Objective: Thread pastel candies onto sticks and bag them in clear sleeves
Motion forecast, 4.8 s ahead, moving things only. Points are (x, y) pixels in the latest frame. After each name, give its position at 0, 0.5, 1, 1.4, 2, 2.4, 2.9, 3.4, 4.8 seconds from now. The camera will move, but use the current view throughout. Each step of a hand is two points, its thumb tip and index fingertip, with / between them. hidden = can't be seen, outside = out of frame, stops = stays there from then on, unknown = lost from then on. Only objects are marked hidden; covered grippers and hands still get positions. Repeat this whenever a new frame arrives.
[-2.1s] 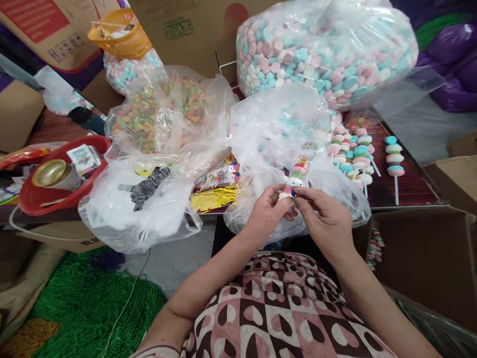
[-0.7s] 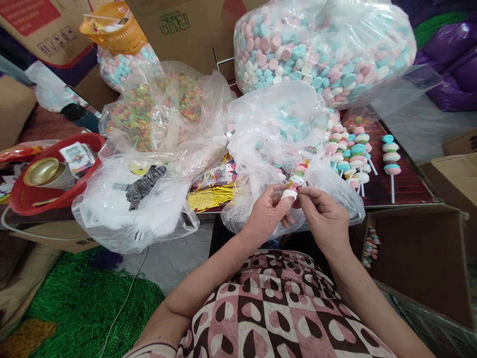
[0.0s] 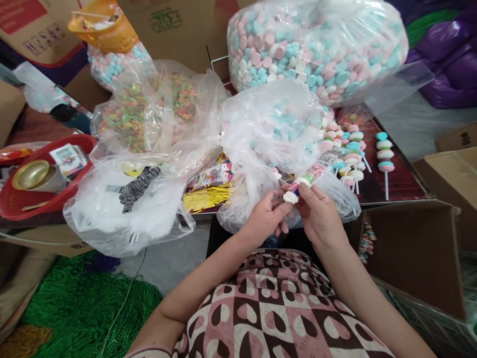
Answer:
clear printed candy sleeve: (313, 174) (303, 174) (301, 170) (300, 169) (301, 170) (306, 176) (306, 182) (306, 181) (310, 185)
left hand: (296, 200)/(291, 194) (291, 196)/(293, 197) (290, 195)/(292, 192) (289, 195)/(290, 190) (287, 196)/(290, 191) (290, 195)/(290, 186) (293, 201)/(295, 202) (294, 202)/(296, 207) (298, 205)/(297, 201)
right hand: (299, 182)/(291, 185) (299, 186)/(291, 183) (295, 195)/(292, 190) (294, 193)/(289, 189) (297, 192)/(292, 192) (296, 198)/(291, 198) (295, 204)/(292, 204) (296, 203)/(296, 202) (302, 208)/(299, 210)

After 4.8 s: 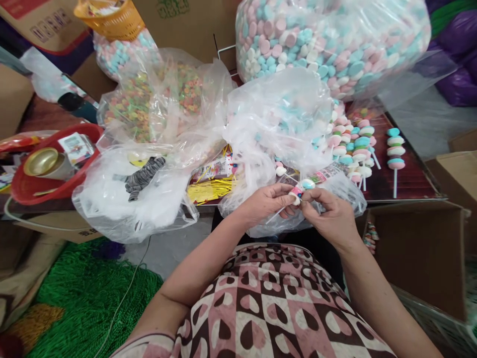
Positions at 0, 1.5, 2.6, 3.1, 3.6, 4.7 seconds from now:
pastel marshmallow skewer: (300, 191) (305, 179) (301, 180) (294, 179) stops
clear printed candy sleeve: (316, 179) (312, 170) (299, 168) (289, 170) stops
left hand: (302, 198)/(301, 194) (297, 183)/(291, 184) (294, 192)/(296, 194) (296, 195)/(297, 203) (294, 198)/(295, 192) (288, 191)/(289, 195)
right hand: (306, 202)/(303, 203) (293, 203)/(291, 206) (306, 201)/(307, 192) (305, 201)/(298, 194) (304, 198)/(300, 190) (302, 201)/(293, 189)

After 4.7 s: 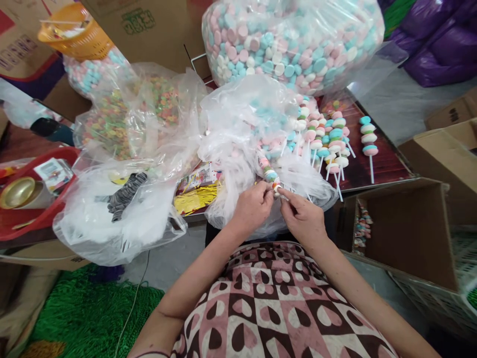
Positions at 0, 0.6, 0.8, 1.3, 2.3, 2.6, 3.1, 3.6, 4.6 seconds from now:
pastel marshmallow skewer: (272, 178) (272, 177) (271, 178) (276, 178) (270, 190) (269, 190) (269, 189) (273, 185) (275, 183)
left hand: (270, 191)/(273, 195) (272, 191)/(273, 196) (273, 193)/(274, 198) (276, 192)/(276, 196) (270, 175)/(278, 182) (274, 175)/(281, 184) (275, 178)/(280, 181) (283, 205)/(280, 179) (276, 196)/(279, 179)
right hand: (285, 199)/(275, 189) (283, 200)/(273, 190) (283, 197)/(274, 189) (288, 193)/(283, 185) (288, 194)/(280, 192) (282, 196)/(274, 196) (282, 197)/(275, 199) (286, 196)/(283, 196) (284, 192)/(278, 193)

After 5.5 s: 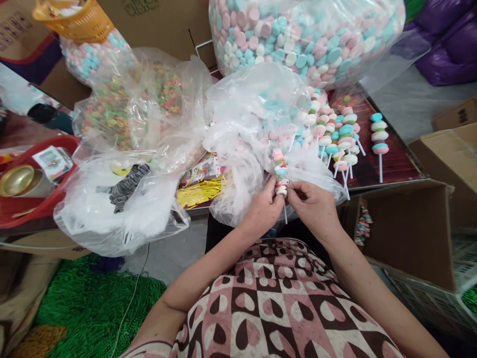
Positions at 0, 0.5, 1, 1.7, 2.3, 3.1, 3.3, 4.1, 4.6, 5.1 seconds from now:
pastel marshmallow skewer: (282, 179) (281, 178) (283, 177) (284, 175) (282, 173) (277, 172) (277, 176) (275, 172) (294, 161) (285, 167)
clear printed candy sleeve: (279, 165) (280, 164) (281, 164) (279, 165) (277, 164) (270, 164) (270, 165) (267, 165) (289, 170) (282, 173)
left hand: (282, 193)/(285, 175) (283, 192)/(286, 176) (285, 191)/(283, 181) (280, 188)/(284, 188) (277, 187)/(282, 188) (277, 186)/(278, 188) (277, 188)/(277, 189) (278, 182)/(275, 184) (290, 162)/(286, 160) (288, 174)/(291, 173)
right hand: (290, 189)/(284, 189) (290, 188)/(284, 189) (288, 187)/(286, 191) (293, 194)/(287, 183) (292, 193)/(287, 184) (288, 187)/(287, 177) (288, 189)/(286, 177) (290, 192)/(286, 180) (306, 143)/(301, 152) (288, 154)/(290, 162)

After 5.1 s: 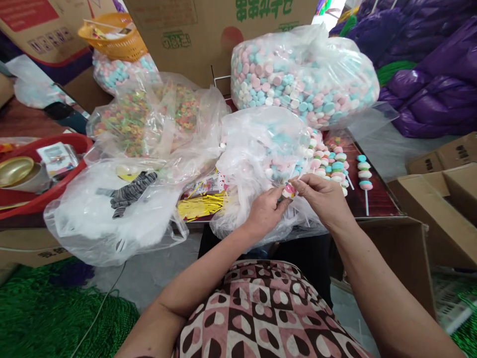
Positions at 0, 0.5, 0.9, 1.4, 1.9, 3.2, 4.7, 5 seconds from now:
pastel marshmallow skewer: (288, 192) (287, 194) (285, 196) (286, 201) (277, 208) (274, 205) (271, 204) (269, 205)
clear printed candy sleeve: (285, 197) (283, 199) (282, 200) (284, 204) (276, 212) (273, 212) (271, 207) (271, 207)
left hand: (289, 198)/(292, 197) (291, 198)/(290, 200) (290, 200)/(290, 202) (280, 200)/(280, 199) (272, 204)/(272, 207) (268, 202)/(268, 205) (273, 205)/(265, 205) (267, 205)/(264, 202)
right hand: (291, 181)/(292, 187) (297, 182)/(293, 185) (292, 189)/(290, 193) (290, 196)/(288, 197) (280, 203)/(276, 205) (281, 197)/(276, 191) (276, 198)/(275, 203) (275, 202)/(272, 207)

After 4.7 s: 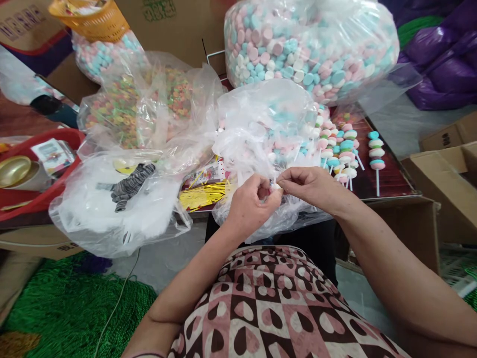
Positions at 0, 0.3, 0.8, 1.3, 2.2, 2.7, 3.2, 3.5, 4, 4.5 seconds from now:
left hand: (276, 190)/(268, 191) (270, 191)/(267, 188) (274, 193)/(270, 188) (273, 193)/(272, 190) (268, 184)/(261, 192) (272, 188)/(268, 188) (275, 193)/(273, 192) (271, 193)/(268, 198) (272, 191)/(270, 194) (271, 195)/(273, 193)
right hand: (279, 183)/(278, 188) (278, 188)/(276, 193) (278, 186)/(273, 190) (285, 188)/(282, 193) (275, 189)/(274, 190) (282, 192)/(277, 194) (284, 193)/(280, 196) (285, 190)/(284, 192) (279, 197)/(279, 198) (281, 204)/(279, 205)

